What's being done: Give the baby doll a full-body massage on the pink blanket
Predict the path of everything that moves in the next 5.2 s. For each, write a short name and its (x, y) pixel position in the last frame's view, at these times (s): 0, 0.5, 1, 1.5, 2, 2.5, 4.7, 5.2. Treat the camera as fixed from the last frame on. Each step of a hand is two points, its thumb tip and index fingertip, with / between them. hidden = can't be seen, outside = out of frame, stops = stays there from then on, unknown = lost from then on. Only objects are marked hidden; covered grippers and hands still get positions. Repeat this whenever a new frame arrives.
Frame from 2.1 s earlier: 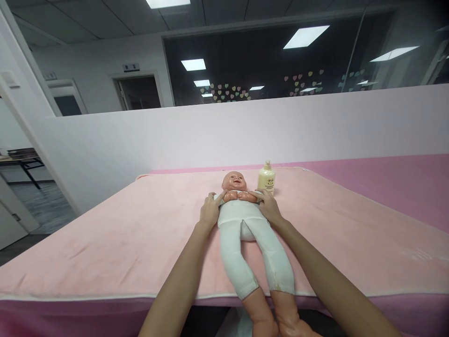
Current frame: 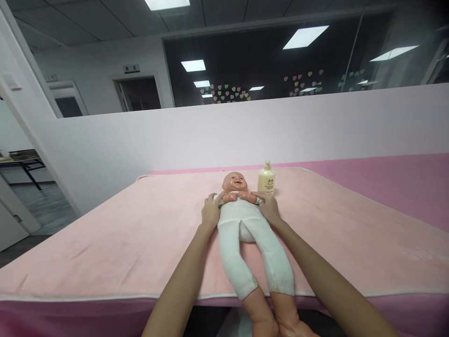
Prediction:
left hand: (215, 205)/(223, 191) (214, 204)/(213, 188) (205, 198)/(198, 194) (216, 205)/(225, 192) (209, 201)/(203, 189) (213, 203)/(213, 187) (203, 197)/(198, 196) (188, 201)/(170, 198)
right hand: (262, 203)/(250, 194) (264, 197)/(263, 186) (271, 196)/(272, 187) (262, 201)/(250, 193) (268, 195)/(269, 186) (264, 199)/(258, 189) unknown

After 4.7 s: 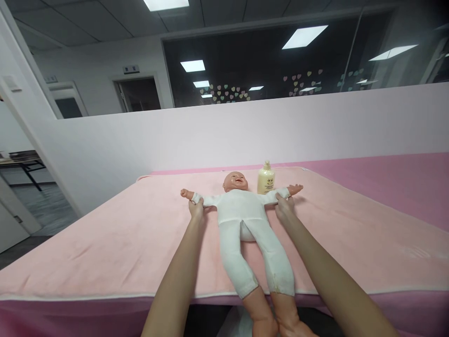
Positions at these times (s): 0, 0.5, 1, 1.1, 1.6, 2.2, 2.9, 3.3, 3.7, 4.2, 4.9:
left hand: (203, 197)/(198, 196) (188, 201)/(171, 198) (227, 226)/(237, 219) (234, 245)/(245, 234) (247, 282)/(257, 292) (256, 295)/(271, 330) (260, 287)/(264, 286) (261, 287)/(262, 286) (259, 285)/(261, 289) (257, 285)/(265, 292) (252, 282)/(259, 293)

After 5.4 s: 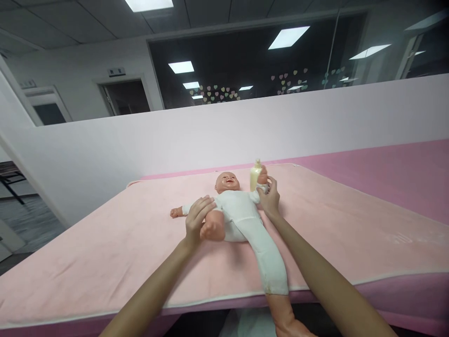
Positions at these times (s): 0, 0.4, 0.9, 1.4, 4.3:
left hand: (211, 222)/(215, 208) (219, 215)/(217, 198) (222, 215)/(216, 198) (220, 219)/(217, 203) (203, 204)/(206, 192)
right hand: (258, 190)/(266, 178) (249, 200)/(237, 189) (250, 199)/(236, 188) (250, 199)/(236, 188) (259, 198)/(255, 190)

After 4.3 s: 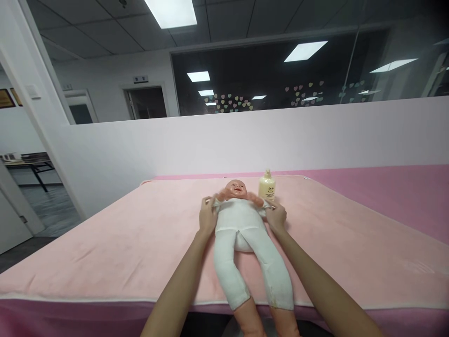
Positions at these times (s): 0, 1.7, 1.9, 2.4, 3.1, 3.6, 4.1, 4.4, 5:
right hand: (267, 207)/(265, 198) (260, 206)/(259, 200) (265, 210)/(263, 203) (258, 204)/(258, 204) (262, 204)/(261, 197) (258, 204)/(256, 204) unknown

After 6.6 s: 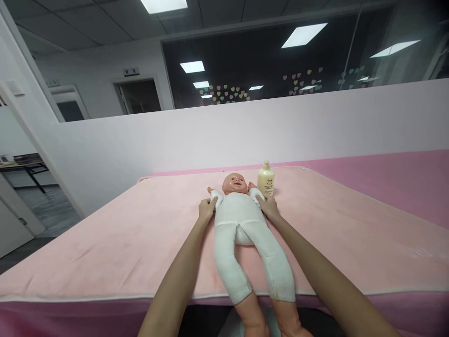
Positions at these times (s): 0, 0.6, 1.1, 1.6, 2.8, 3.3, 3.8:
left hand: (217, 197)/(214, 207) (217, 205)/(217, 198) (218, 199)/(216, 203) (218, 202)/(216, 197) (216, 197)/(216, 193) (201, 203)/(198, 197) (194, 204)/(185, 194)
right hand: (256, 196)/(256, 195) (263, 202)/(261, 196) (257, 198)/(257, 198) (261, 201)/(261, 196) (267, 199)/(268, 189) unknown

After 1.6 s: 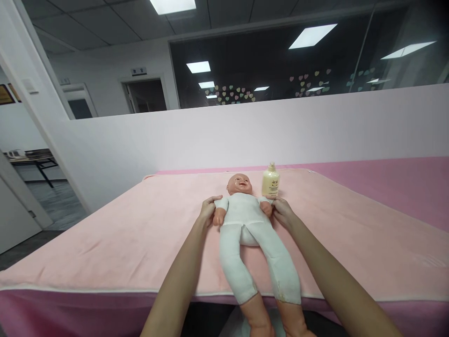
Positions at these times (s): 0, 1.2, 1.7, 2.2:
left hand: (223, 201)/(221, 197) (221, 197)/(221, 193) (205, 202)/(202, 196) (199, 202)/(190, 192)
right hand: (266, 203)/(266, 197) (272, 200)/(273, 190) unknown

